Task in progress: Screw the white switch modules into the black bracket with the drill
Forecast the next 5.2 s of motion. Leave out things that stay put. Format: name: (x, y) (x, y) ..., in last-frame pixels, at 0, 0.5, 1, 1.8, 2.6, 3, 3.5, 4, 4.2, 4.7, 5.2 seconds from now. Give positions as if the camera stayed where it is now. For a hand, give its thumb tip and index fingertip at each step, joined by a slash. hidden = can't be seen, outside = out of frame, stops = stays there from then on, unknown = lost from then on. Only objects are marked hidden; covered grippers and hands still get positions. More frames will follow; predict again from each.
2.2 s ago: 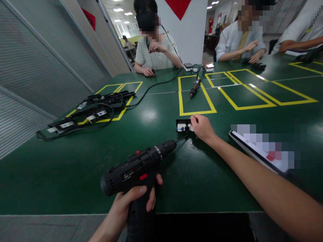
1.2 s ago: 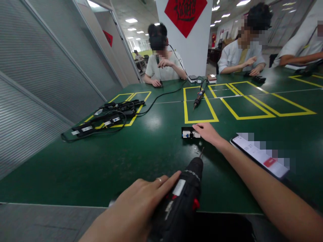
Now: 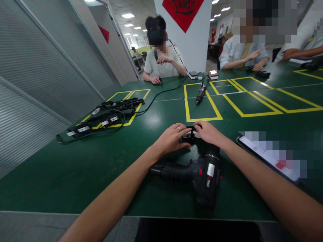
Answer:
black bracket: (191, 129) (190, 131) (189, 131) (187, 131) (186, 131) (189, 130) (191, 130) (190, 133) (189, 134) (141, 142) (113, 175)
white switch module: (192, 134) (194, 136) (192, 137) (189, 137) (188, 137) (187, 137) (185, 136) (184, 131) (186, 129) (192, 121) (186, 126)
small black clip: hidden hidden hidden hidden (135, 140) (121, 147) (120, 148) stops
left hand: (190, 146)/(193, 130) (188, 142)/(192, 133) (187, 140)/(190, 133) (179, 137)/(184, 128) (136, 143)/(137, 138) (121, 149)/(120, 146) (159, 141)/(159, 128) (188, 142)/(191, 126) (186, 142)/(187, 129) (138, 151)/(131, 141) unknown
right hand: (195, 126)/(192, 128) (193, 128)/(195, 135) (193, 128)/(193, 135) (193, 129)/(191, 132) (193, 129)/(190, 131) (193, 129)/(191, 131) (189, 132)/(190, 131) (191, 132)/(189, 130) (192, 128)/(190, 128) (201, 119)/(197, 117) (194, 125)/(190, 124)

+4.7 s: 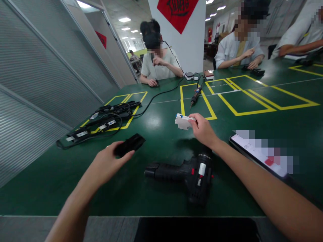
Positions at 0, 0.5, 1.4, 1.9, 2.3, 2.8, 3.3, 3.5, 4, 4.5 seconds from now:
black bracket: (130, 145) (101, 179) (101, 179) (101, 179) (101, 179) (101, 179) (112, 172) (117, 168) (104, 171) (103, 169)
white switch module: (184, 122) (178, 127) (95, 154) (97, 162) (98, 167) (100, 169) (105, 163) (108, 162) (103, 163) (106, 166)
right hand: (192, 120)/(188, 118) (186, 126)/(182, 125) (180, 135)/(176, 120) (180, 137)/(174, 125) (180, 136)/(174, 127) (179, 138)/(173, 132) (179, 138)/(173, 135) stops

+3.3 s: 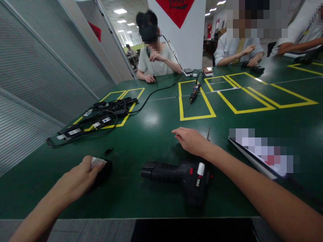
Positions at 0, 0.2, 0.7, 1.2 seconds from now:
black bracket: (102, 175) (107, 170) (91, 175) (91, 173)
left hand: (103, 161)/(95, 168) (108, 161)/(100, 168) (103, 161)/(105, 157) (109, 168)/(99, 158)

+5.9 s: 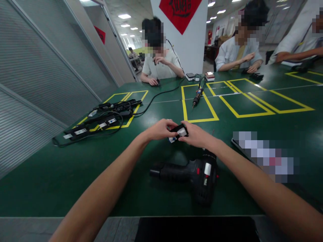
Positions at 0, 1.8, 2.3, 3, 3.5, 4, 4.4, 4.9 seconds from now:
black cordless drill: (196, 175) (136, 197) (141, 185) (140, 183) stops
black bracket: (178, 130) (188, 128) (186, 128) (187, 131) stops
white switch module: (178, 135) (187, 132) (185, 133) (188, 136) stops
left hand: (177, 135)/(180, 129) (142, 221)/(155, 189) (147, 199)/(161, 182) (147, 194)/(159, 184) (147, 194)/(159, 185) (148, 194)/(160, 185) (147, 191)/(159, 184) (148, 194)/(160, 187)
right hand: (179, 139)/(180, 124) (191, 131)/(191, 124) (192, 129)/(191, 126) (197, 127)/(192, 129) stops

